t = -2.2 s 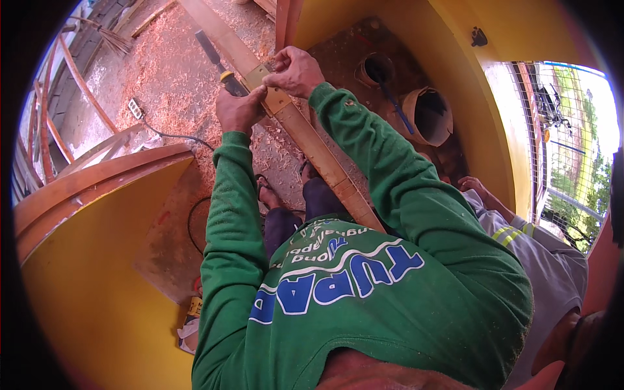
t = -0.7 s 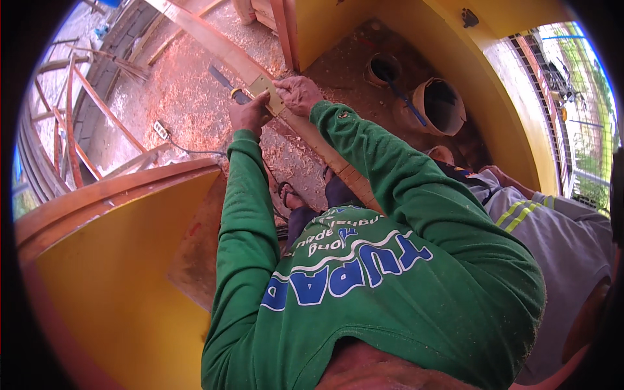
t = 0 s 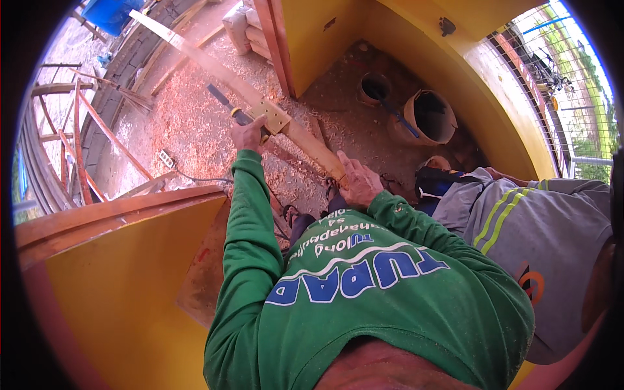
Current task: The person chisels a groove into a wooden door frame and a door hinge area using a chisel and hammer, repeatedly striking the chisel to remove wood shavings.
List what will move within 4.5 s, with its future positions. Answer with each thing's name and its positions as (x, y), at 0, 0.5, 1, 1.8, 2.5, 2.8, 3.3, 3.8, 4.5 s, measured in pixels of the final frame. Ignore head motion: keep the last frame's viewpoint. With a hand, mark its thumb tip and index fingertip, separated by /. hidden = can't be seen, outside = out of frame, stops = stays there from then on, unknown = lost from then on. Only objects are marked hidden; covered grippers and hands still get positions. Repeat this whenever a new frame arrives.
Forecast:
chisel with black and yellow handle: (232, 109) (183, 176) (157, 132) outside outside (215, 10) (314, 55) (335, 109) (333, 147)
brass door hinge: (272, 118) (213, 193) (190, 149) outside outside hidden hidden hidden hidden
left hand: (264, 110)/(257, 111) (208, 189)/(202, 182) (185, 144)/(177, 142) outside outside (206, 15)/(209, 21) (289, 49)/(286, 49) (324, 97)/(324, 107) (234, 40)/(239, 47)
right hand: (342, 188)/(343, 149) (360, 174)/(363, 136) (369, 191)/(373, 161) (313, 135)/(332, 111) (329, 137)/(339, 119) (311, 132)/(332, 119) (357, 143)/(387, 172) (339, 102)/(351, 109) (321, 130)/(354, 130)

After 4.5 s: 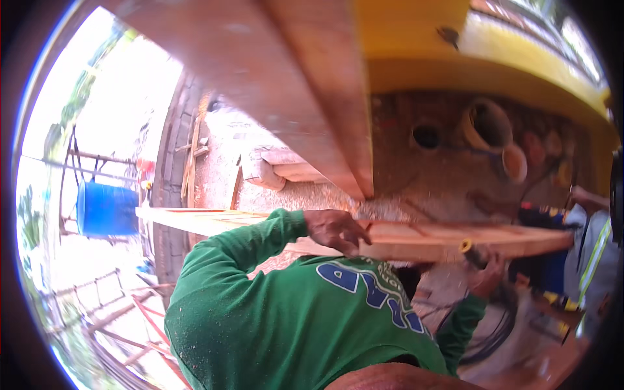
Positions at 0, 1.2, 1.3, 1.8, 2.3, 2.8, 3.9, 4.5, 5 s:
chisel with black and yellow handle: (485, 267) (458, 262) (463, 257) (476, 254) (466, 270) (469, 259) (475, 254) stops
claw hammer: hidden (242, 278) (283, 289) (401, 278) (416, 341) (442, 340) (447, 318) (454, 314) (443, 328)
left hand: (356, 253)/(356, 248) (205, 248)/(198, 234) (249, 255)/(242, 247) (391, 274)/(386, 271) (405, 330)/(399, 327) (427, 335)/(418, 319) (425, 311)/(421, 301) (436, 306)/(432, 298) (424, 309)/(418, 303)
right hand: (465, 257)/(489, 241) (446, 261)/(455, 243) (452, 260)/(457, 244) (464, 255)/(471, 247) (449, 283)/(457, 263) (459, 262)/(465, 253) (464, 256)/(468, 246) stops

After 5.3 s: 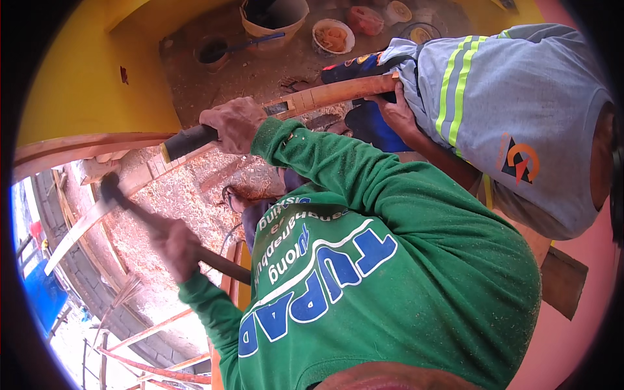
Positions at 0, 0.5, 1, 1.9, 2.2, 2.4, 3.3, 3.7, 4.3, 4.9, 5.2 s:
chisel with black and yellow handle: (229, 126) (240, 121) (241, 123) (248, 114) (250, 112) (249, 112) (222, 132) (226, 123) (230, 117) (236, 113) (241, 109)
claw hammer: (168, 234) (169, 224) (193, 212) (189, 204) (190, 202) (196, 202) (173, 232) (163, 233) (166, 222) (166, 220) (166, 216)
left hand: (188, 218)/(181, 215) (183, 217)/(176, 210) (203, 211)/(194, 203) (200, 201)/(192, 195) (207, 204)/(197, 196) (204, 205)/(195, 193) (191, 225)/(177, 215) (176, 224)/(168, 218) (181, 215)/(173, 208) (181, 209)/(174, 205) (186, 207)/(177, 204)
right hand: (215, 136)/(213, 125) (225, 133)/(219, 120) (227, 133)/(220, 122) (230, 123)/(227, 110) (234, 124)/(231, 109) (235, 124)/(232, 110) (210, 139)/(200, 127) (213, 132)/(206, 121) (213, 125)/(209, 115) (221, 122)/(218, 109) (224, 120)/(221, 107)

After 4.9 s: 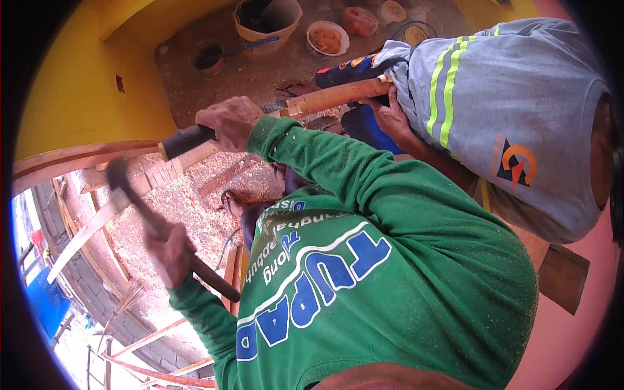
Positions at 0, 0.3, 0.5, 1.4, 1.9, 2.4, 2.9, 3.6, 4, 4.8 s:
chisel with black and yellow handle: (225, 125) (230, 121) (231, 118) (233, 123) (234, 126) (213, 167) (215, 154) (223, 151) (222, 150) (234, 136)
claw hammer: (164, 234) (163, 230) (181, 213) (175, 216) (172, 228) (173, 255) (172, 240) (159, 256) (190, 231) (163, 242)
left hand: (177, 222)/(171, 219) (182, 220)/(173, 218) (193, 208)/(185, 204) (194, 206)/(185, 200) (189, 221)/(177, 215) (192, 249)/(179, 244) (187, 237)/(179, 236) (183, 244)/(175, 241) (201, 229)/(193, 225) (189, 230)/(182, 226)

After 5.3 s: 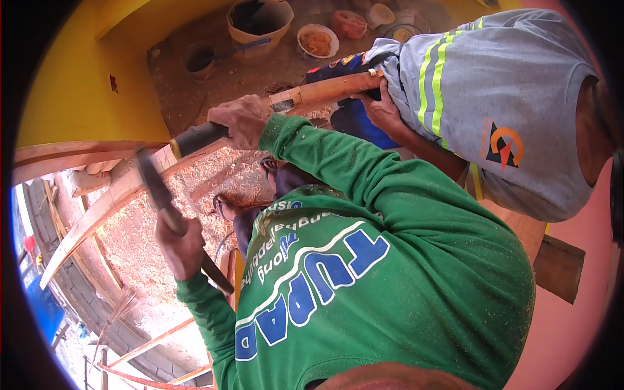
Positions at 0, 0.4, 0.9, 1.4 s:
chisel with black and yellow handle: (236, 124) (231, 129) (223, 149) (232, 136)
claw hammer: (175, 222) (184, 223) (164, 240) (170, 238)
left hand: (192, 216)/(183, 212) (199, 214)/(192, 206) (186, 231)/(174, 225) (193, 226)/(184, 223)
right hand: (223, 133)/(216, 121) (221, 137)/(215, 125) (215, 156)/(208, 146) (221, 147)/(215, 134)

